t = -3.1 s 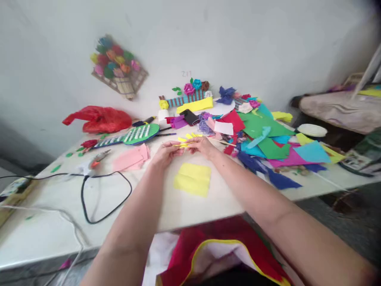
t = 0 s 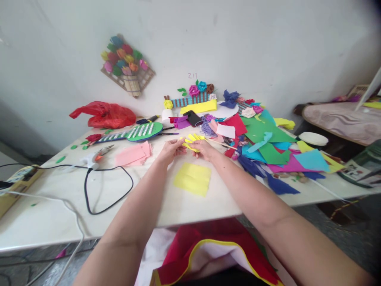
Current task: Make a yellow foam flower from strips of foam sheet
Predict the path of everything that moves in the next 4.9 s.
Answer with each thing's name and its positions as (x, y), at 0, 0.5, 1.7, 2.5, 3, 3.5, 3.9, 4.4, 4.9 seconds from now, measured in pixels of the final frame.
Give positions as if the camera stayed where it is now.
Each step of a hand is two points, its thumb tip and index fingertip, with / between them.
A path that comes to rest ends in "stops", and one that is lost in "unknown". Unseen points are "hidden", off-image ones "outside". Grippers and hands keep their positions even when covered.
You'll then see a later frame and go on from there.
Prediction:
small folded yellow petal piece: (189, 148) (188, 149) (185, 145) (182, 145) (182, 145) (183, 143) (183, 144) stops
left hand: (185, 140)/(185, 144) (185, 141)/(182, 147) (184, 140)/(180, 146) (182, 140)/(180, 146) (182, 140)/(180, 146) (187, 143)/(183, 147) (184, 140)/(181, 145) (185, 141)/(181, 146) (182, 139)/(176, 144)

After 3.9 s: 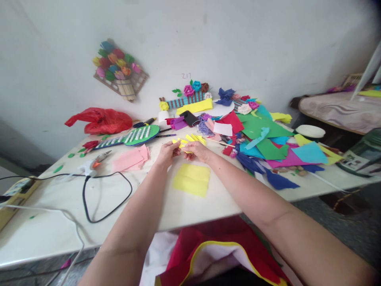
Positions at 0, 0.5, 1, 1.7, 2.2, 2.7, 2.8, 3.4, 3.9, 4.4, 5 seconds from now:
small folded yellow petal piece: (180, 145) (183, 147) (181, 148) (178, 144) (178, 143) (177, 142) (176, 143) (178, 145) (184, 148) (177, 144) (175, 139)
left hand: (181, 142)/(178, 146) (182, 142)/(179, 148) (178, 140)/(174, 146) (179, 140)/(177, 146) (183, 143)/(178, 147) (184, 143)/(180, 148) (184, 142)/(179, 147) (174, 138)/(174, 142) (182, 140)/(180, 145) (172, 136)/(173, 141) (179, 139)/(177, 144)

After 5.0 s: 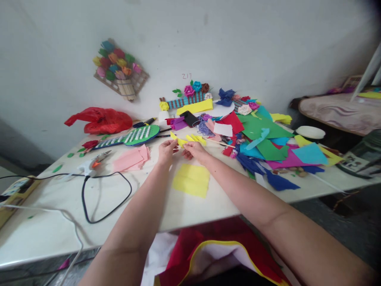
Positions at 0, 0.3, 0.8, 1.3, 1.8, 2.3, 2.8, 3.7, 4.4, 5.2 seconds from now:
yellow square sheet: (191, 180) (191, 180) (191, 180) (191, 180) (192, 180) (188, 170) (187, 158) stops
left hand: (179, 139)/(177, 144) (179, 140)/(176, 142) (174, 144)/(169, 141) (172, 147)/(169, 143) (170, 143)/(170, 143) (180, 140)/(182, 146) (184, 151)/(184, 152) (180, 149)/(182, 149) (178, 149)/(179, 147) (177, 148)/(182, 144)
right hand: (183, 145)/(183, 149) (184, 145)/(184, 149) (187, 145)/(186, 147) (183, 154)/(184, 156) (187, 165)/(186, 164) (187, 153)/(186, 155) (188, 140)/(190, 145) (190, 147)/(190, 147) (190, 147)/(186, 142) (193, 147)/(187, 145)

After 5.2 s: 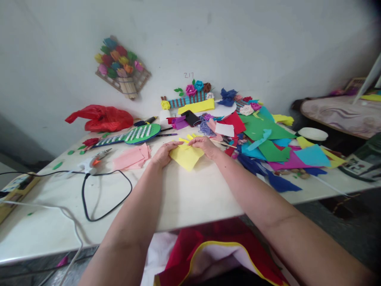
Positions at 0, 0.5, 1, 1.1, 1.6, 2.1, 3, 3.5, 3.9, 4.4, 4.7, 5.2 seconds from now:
left hand: (178, 147)/(183, 144) (181, 149)/(184, 144) (182, 150)/(183, 148) (183, 150)/(183, 148) (184, 150)/(185, 151) (186, 151)/(182, 154) (187, 150)/(183, 153) (188, 149)/(183, 152) (188, 149)/(184, 152) (188, 149)/(184, 153) (188, 150)/(185, 153) (189, 148)/(186, 150)
right hand: (194, 146)/(188, 145) (189, 145)/(189, 144) (189, 144)/(191, 146) (189, 144)/(191, 146) (188, 146)/(191, 150) (192, 142)/(188, 146) (191, 146)/(191, 148) (192, 142)/(194, 146) (188, 146)/(197, 148) (190, 144)/(193, 146) (189, 145)/(195, 147) (190, 143)/(198, 147)

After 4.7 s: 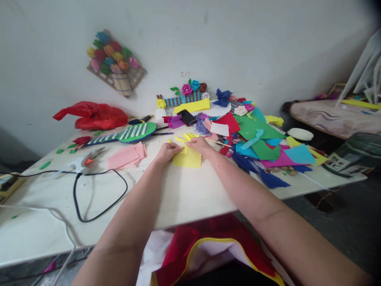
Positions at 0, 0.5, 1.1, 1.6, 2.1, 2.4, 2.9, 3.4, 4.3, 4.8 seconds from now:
left hand: (184, 149)/(181, 152) (185, 147)/(182, 149) (187, 150)/(182, 155) (186, 153)/(178, 156) (186, 154)/(179, 156) (181, 148)/(174, 152) (179, 147)/(174, 152) stops
right hand: (185, 144)/(191, 146) (187, 142)/(194, 146) (185, 147)/(189, 150) (185, 145)/(191, 148) (182, 147)/(189, 150) (185, 143)/(185, 145) (183, 146)/(186, 148) (185, 145)/(183, 144) (189, 149)/(180, 147) (189, 150)/(179, 149)

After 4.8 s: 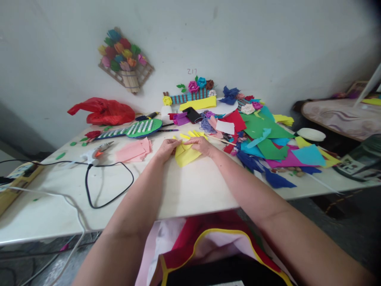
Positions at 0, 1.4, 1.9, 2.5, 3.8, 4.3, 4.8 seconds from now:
yellow square sheet: (188, 154) (189, 153) (189, 154) (188, 155) (189, 156) (188, 139) (188, 145)
left hand: (183, 141)/(181, 146) (184, 141)/(179, 146) (184, 140)/(180, 146) (186, 142)/(181, 146) (187, 145)/(184, 146) (181, 135)/(177, 138) (183, 138)/(179, 142)

